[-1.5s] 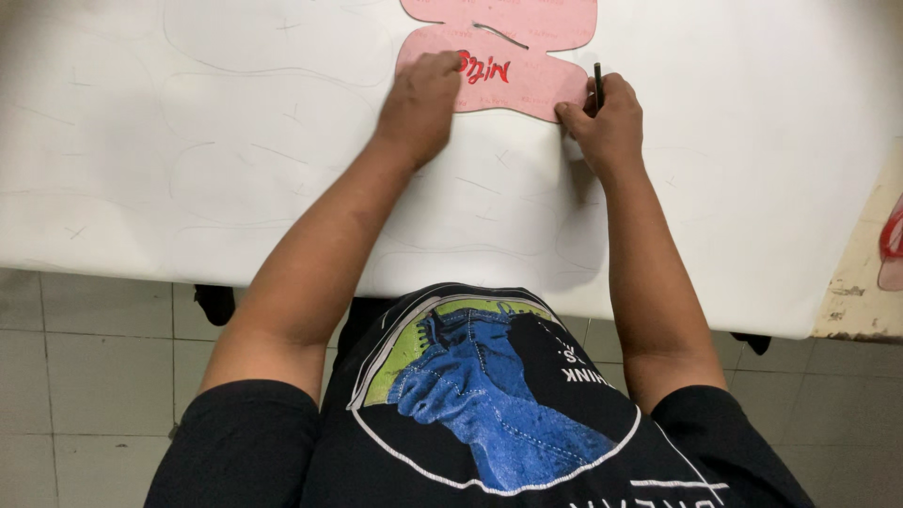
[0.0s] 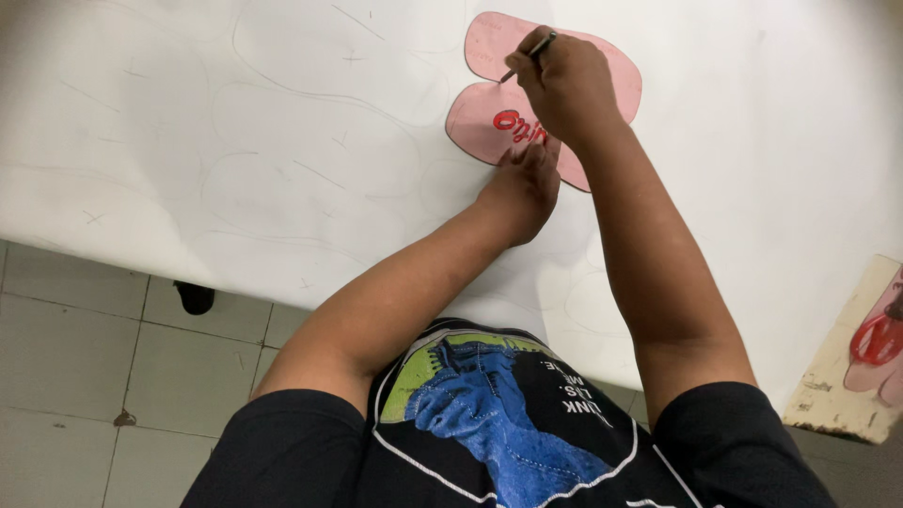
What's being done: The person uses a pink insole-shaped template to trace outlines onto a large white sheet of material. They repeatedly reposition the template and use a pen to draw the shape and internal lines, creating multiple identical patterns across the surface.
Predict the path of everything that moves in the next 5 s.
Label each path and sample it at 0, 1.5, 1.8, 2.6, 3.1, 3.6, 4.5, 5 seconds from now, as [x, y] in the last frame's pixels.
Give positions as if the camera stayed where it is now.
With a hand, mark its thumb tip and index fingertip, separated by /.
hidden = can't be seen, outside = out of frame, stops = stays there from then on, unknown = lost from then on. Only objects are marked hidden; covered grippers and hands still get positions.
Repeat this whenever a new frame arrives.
pink double-insole template: [543, 96] [541, 107] [542, 107] [546, 104] [547, 108] [565, 78] outside outside
black pen: [528, 58] [644, 191] [596, 188] [588, 108] [636, 134] [657, 175] [718, 45] [717, 43]
left hand: [542, 187]/[547, 155] [545, 191]/[532, 175] [558, 119]/[546, 147] [538, 163]/[539, 162] [530, 164]/[529, 161] [534, 121]/[538, 102] outside outside
right hand: [507, 54]/[522, 62] [632, 185]/[636, 187] [577, 184]/[587, 183] [582, 104]/[578, 103] [630, 126]/[625, 135] [634, 151]/[631, 153] [673, 47]/[693, 29] [672, 46]/[691, 33]

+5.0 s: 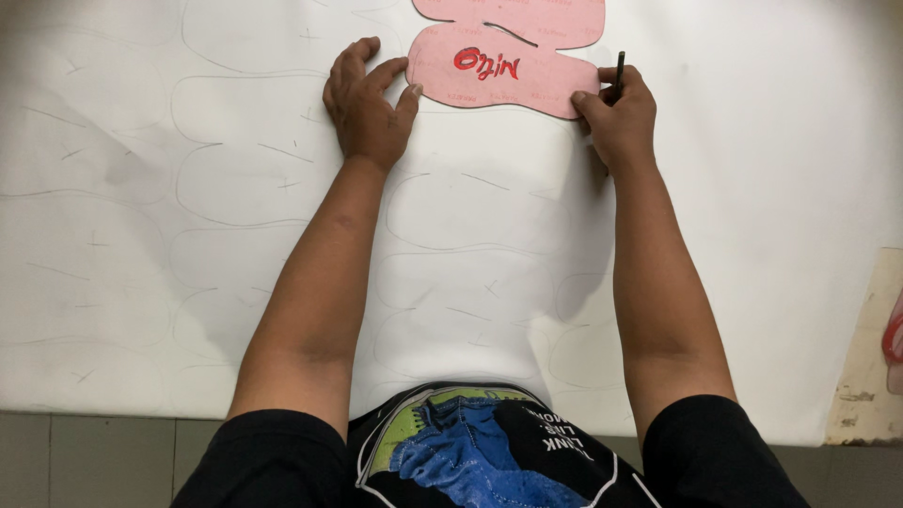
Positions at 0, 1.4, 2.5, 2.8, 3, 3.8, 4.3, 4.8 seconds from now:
pink double-insole template: [506, 32] [519, 30] [535, 32] [527, 36] [520, 36] [520, 40] [528, 37] [526, 29]
black pen: [618, 85] [467, 68] outside outside [665, 13] [621, 111] [496, 99] [563, 9]
left hand: [418, 91]/[406, 67] [551, 113]/[547, 91] [536, 122]/[535, 93] [528, 124]/[529, 109] [523, 126]/[523, 119] [517, 90]/[510, 96] [503, 32]/[528, 66] [520, 95]/[525, 90]
right hand: [579, 95]/[595, 80] [456, 80]/[474, 79] unknown

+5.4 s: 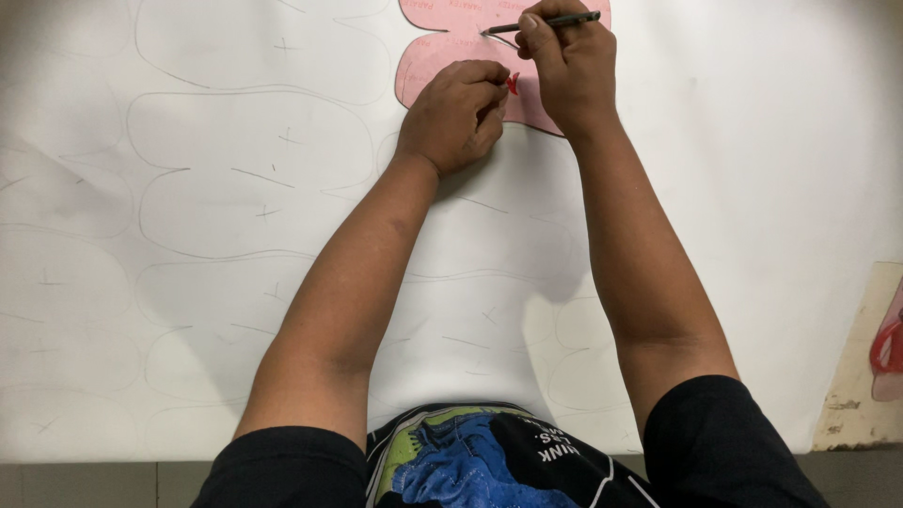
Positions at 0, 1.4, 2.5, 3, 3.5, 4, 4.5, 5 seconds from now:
pink double-insole template: [504, 40] [605, 152] [654, 196] [640, 199] [641, 203] [642, 203] [643, 200] [653, 199]
black pen: [542, 24] [656, 225] [758, 253] [733, 233] [733, 235] [723, 234] [684, 219] [595, 247]
left hand: [497, 109]/[503, 103] [492, 130]/[490, 86] [519, 254]/[504, 211] [558, 254]/[554, 219] [560, 259]/[557, 225] [558, 257]/[556, 228] [629, 270]/[628, 241] [646, 270]/[640, 249]
right hand: [527, 18]/[524, 23] [635, 224]/[643, 228] [723, 257]/[734, 240] [697, 246]/[708, 234] [698, 250]/[713, 242] [697, 251]/[713, 246] [665, 233]/[662, 232] [587, 259]/[594, 254]

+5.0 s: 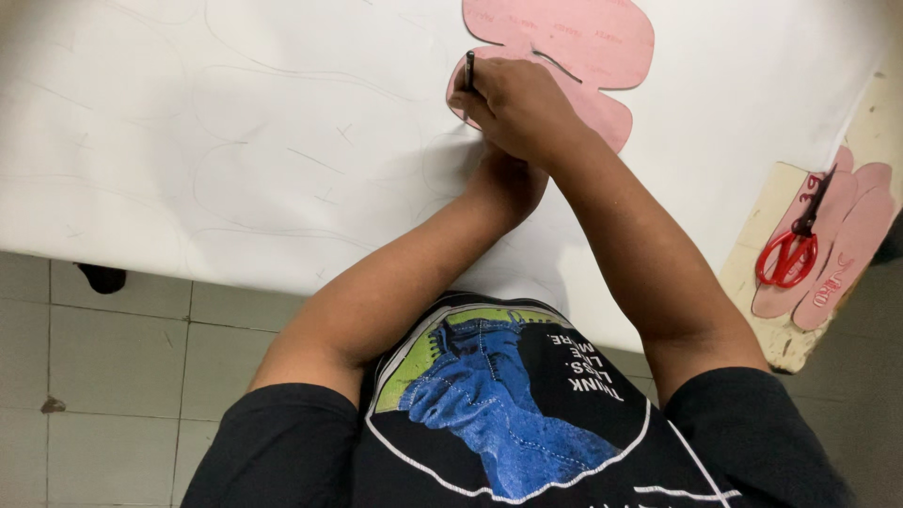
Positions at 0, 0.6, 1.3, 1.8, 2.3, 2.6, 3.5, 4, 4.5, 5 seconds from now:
pink double-insole template: [553, 65] [550, 56] [547, 66] [548, 67] [547, 69] [548, 68] [552, 64] [549, 65] outside outside
black pen: [467, 85] outside [704, 29] [648, 99] [601, 155] [511, 139] [628, 88] [653, 121] outside outside
left hand: [539, 148]/[539, 127] [534, 142]/[534, 106] [526, 157]/[530, 125] [526, 158]/[527, 131] [545, 109]/[526, 119] [541, 59]/[527, 104] [527, 115]/[535, 106] [526, 121]/[535, 97] outside outside
right hand: [455, 97]/[467, 97] [484, 0]/[499, 8] [681, 25]/[681, 31] [634, 95]/[631, 97] [581, 150]/[588, 146] [496, 141]/[501, 133] [610, 81]/[609, 85] [617, 129]/[628, 131] outside outside

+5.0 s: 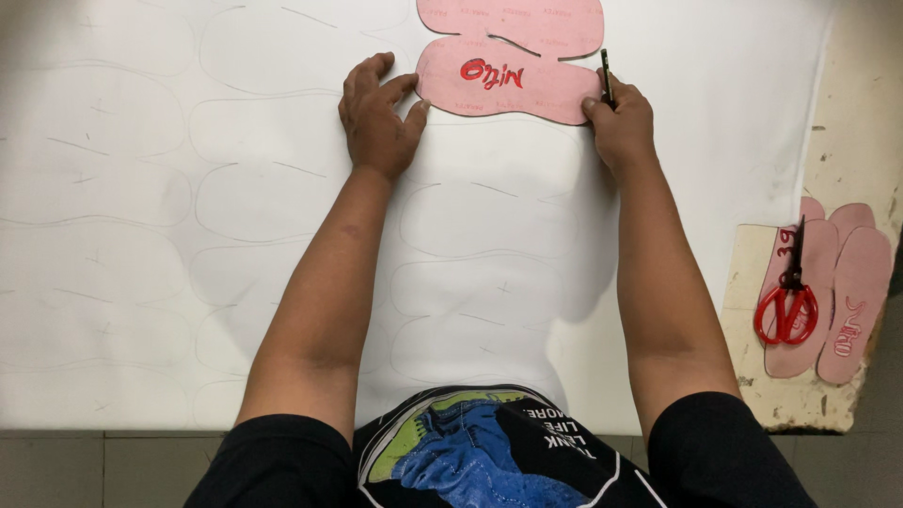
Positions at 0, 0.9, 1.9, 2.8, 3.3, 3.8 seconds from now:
black pen: [607, 82] [608, 80] [476, 67] [433, 38] hidden hidden
left hand: [425, 106]/[416, 80] [427, 103]/[418, 79] [534, 147]/[540, 117] [533, 126]/[522, 83] [526, 127]/[521, 89] [543, 148]/[521, 103]
right hand: [588, 101]/[600, 73] [590, 101]/[600, 73] [447, 77]/[450, 76] [433, 19]/[445, 28] unknown

